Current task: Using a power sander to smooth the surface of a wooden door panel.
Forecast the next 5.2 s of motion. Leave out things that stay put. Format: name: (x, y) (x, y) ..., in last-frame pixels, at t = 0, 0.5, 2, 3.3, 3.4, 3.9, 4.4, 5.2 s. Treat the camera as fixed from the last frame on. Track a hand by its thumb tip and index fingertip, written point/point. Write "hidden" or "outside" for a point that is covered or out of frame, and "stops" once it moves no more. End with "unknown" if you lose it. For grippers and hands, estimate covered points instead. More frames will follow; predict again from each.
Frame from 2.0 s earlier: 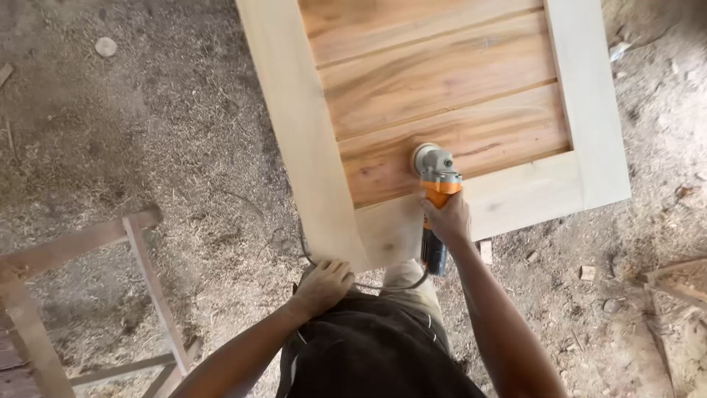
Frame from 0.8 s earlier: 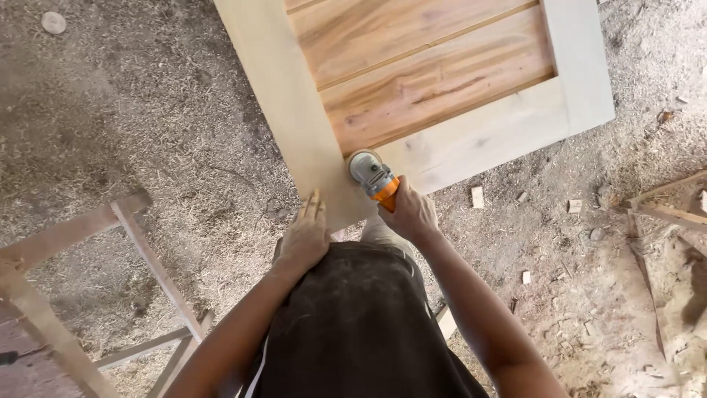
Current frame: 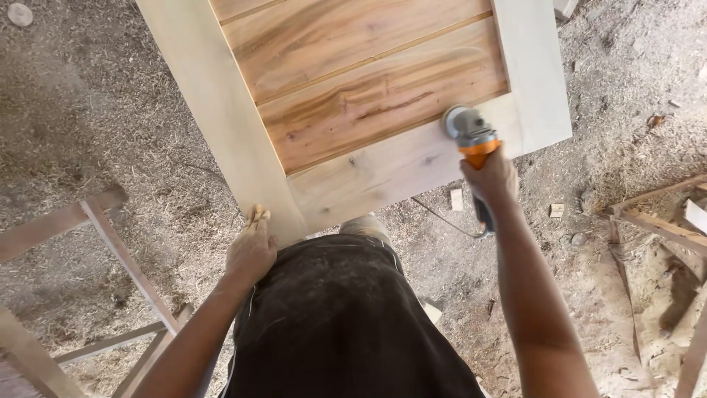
orange and grey power sander: (477, 149) (507, 157) (499, 161) (349, 243) (365, 234) (437, 203) (525, 184) (382, 215)
black power cord: (447, 221) (442, 228) (464, 224) hidden hidden (426, 238) (472, 234) (370, 242)
left hand: (274, 236)/(262, 211) (268, 234)/(261, 213) (350, 209)/(336, 171) (283, 211)/(268, 179) (295, 210)/(280, 177) (358, 208)/(324, 163) (380, 207)/(354, 157) (313, 225)/(284, 189)
right hand: (463, 165)/(488, 151) (490, 167)/(519, 154) (485, 173)/(510, 160) (349, 261)/(368, 241) (364, 252)/(381, 235) (431, 220)/(451, 207) (511, 195)/(539, 183) (372, 236)/(397, 215)

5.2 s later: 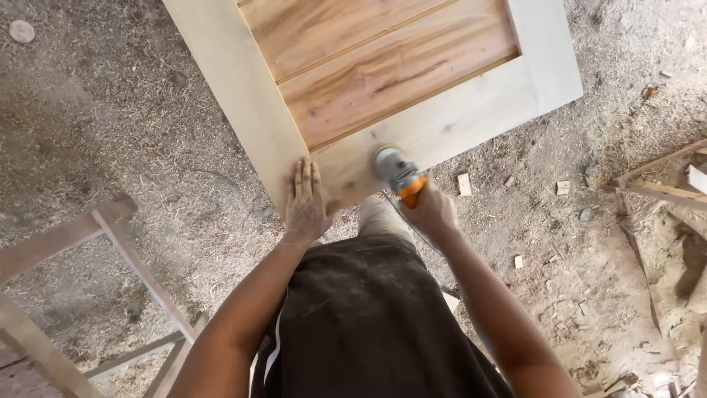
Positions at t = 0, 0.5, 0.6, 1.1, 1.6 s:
orange and grey power sander: (408, 184) (404, 140) (442, 124) (548, 104) (399, 206)
black power cord: (398, 212) (442, 197) (450, 194) (489, 181) (363, 290)
left hand: (341, 199)/(309, 165) (347, 178)/(314, 146) (367, 177)/(340, 140) (375, 173)/(351, 132) (276, 204)/(260, 168)
right hand: (400, 205)/(423, 183) (404, 161)/(427, 132) (437, 146)/(460, 121) (524, 116)/(554, 108) (385, 212)/(405, 204)

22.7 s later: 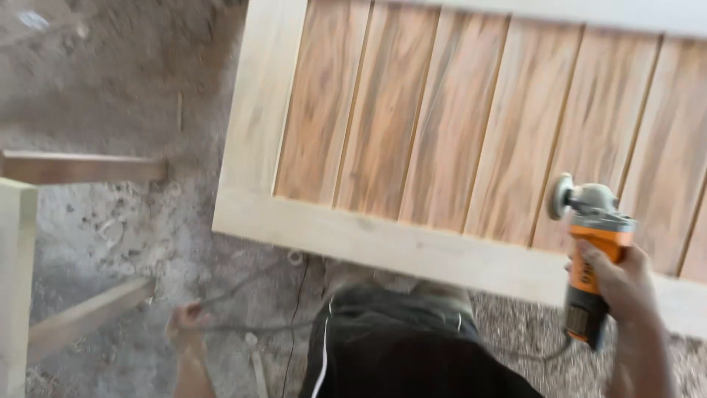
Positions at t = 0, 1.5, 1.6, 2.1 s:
orange and grey power sander: (594, 249) (225, 219) (223, 213) (251, 210)
black power cord: (249, 327) (233, 329) stops
left hand: (184, 307)/(194, 305) (221, 367)/(223, 364) (221, 368)/(224, 366) (212, 369)/(216, 371)
right hand: (580, 244)/(578, 237) (226, 236)/(239, 218) (222, 231)/(236, 215) (249, 234)/(264, 223)

